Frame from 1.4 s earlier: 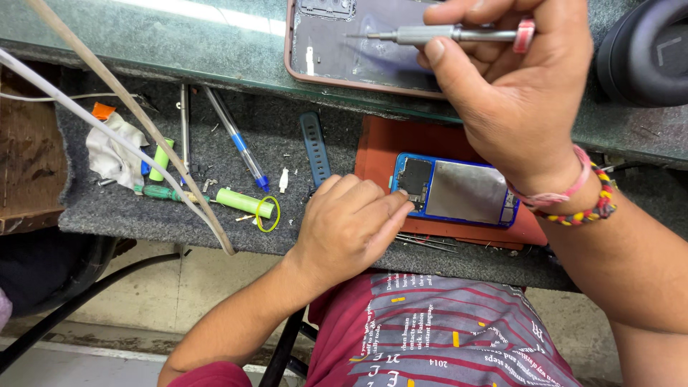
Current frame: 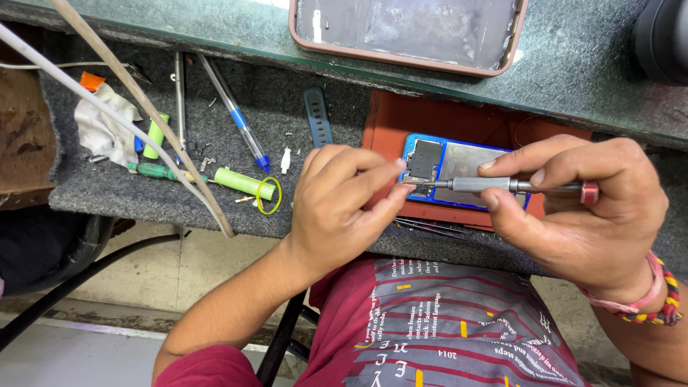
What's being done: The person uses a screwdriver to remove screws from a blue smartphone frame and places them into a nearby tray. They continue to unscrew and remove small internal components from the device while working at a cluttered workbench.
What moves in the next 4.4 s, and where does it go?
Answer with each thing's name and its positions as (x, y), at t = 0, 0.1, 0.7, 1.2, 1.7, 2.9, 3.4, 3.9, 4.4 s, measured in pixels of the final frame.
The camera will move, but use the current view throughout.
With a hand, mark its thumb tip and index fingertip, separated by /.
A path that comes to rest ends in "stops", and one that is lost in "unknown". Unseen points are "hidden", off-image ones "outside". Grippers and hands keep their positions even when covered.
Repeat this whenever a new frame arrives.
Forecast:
silver precision screwdriver with red cap: (500, 185) (507, 182) (494, 177) (486, 177) (492, 172) (428, 22) (489, 127) (492, 159) (493, 176)
left hand: (405, 189)/(399, 167) (407, 186)/(399, 151) (403, 184)/(404, 151) (403, 186)/(403, 153) (402, 185)/(404, 154) (402, 188)/(403, 160) (381, 172)/(362, 140) (395, 187)/(388, 173) (397, 184)/(390, 177)
right hand: (492, 190)/(553, 170) (491, 189)/(546, 170) (479, 190)/(514, 176) (473, 199)/(482, 172) (470, 197)/(477, 167) (425, 41)/(473, 11) (483, 125)/(538, 90) (485, 163)/(535, 136) (475, 186)/(531, 166)

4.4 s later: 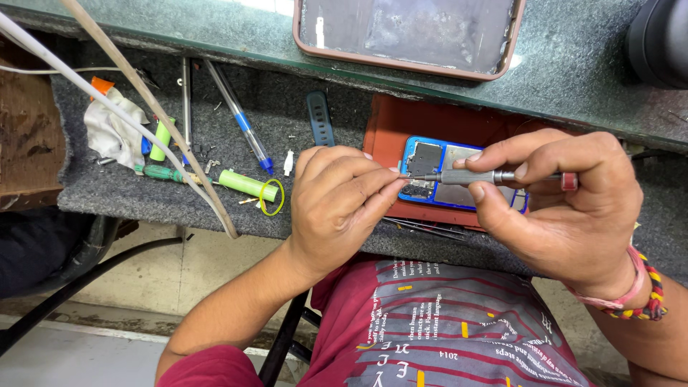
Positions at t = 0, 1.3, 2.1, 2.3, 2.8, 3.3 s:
silver precision screwdriver with red cap: (495, 176) (612, 195) (608, 190) stops
left hand: (401, 186)/(393, 178) (437, 231)/(438, 187) (436, 229)/(439, 188) (436, 228)/(438, 188) (432, 222)/(437, 188) (431, 220)/(437, 188)
right hand: (478, 186)/(532, 166) (592, 200)/(637, 197) (579, 196)/(613, 183) (576, 195)/(605, 174) (576, 202)/(594, 170) (576, 196)/(600, 171)

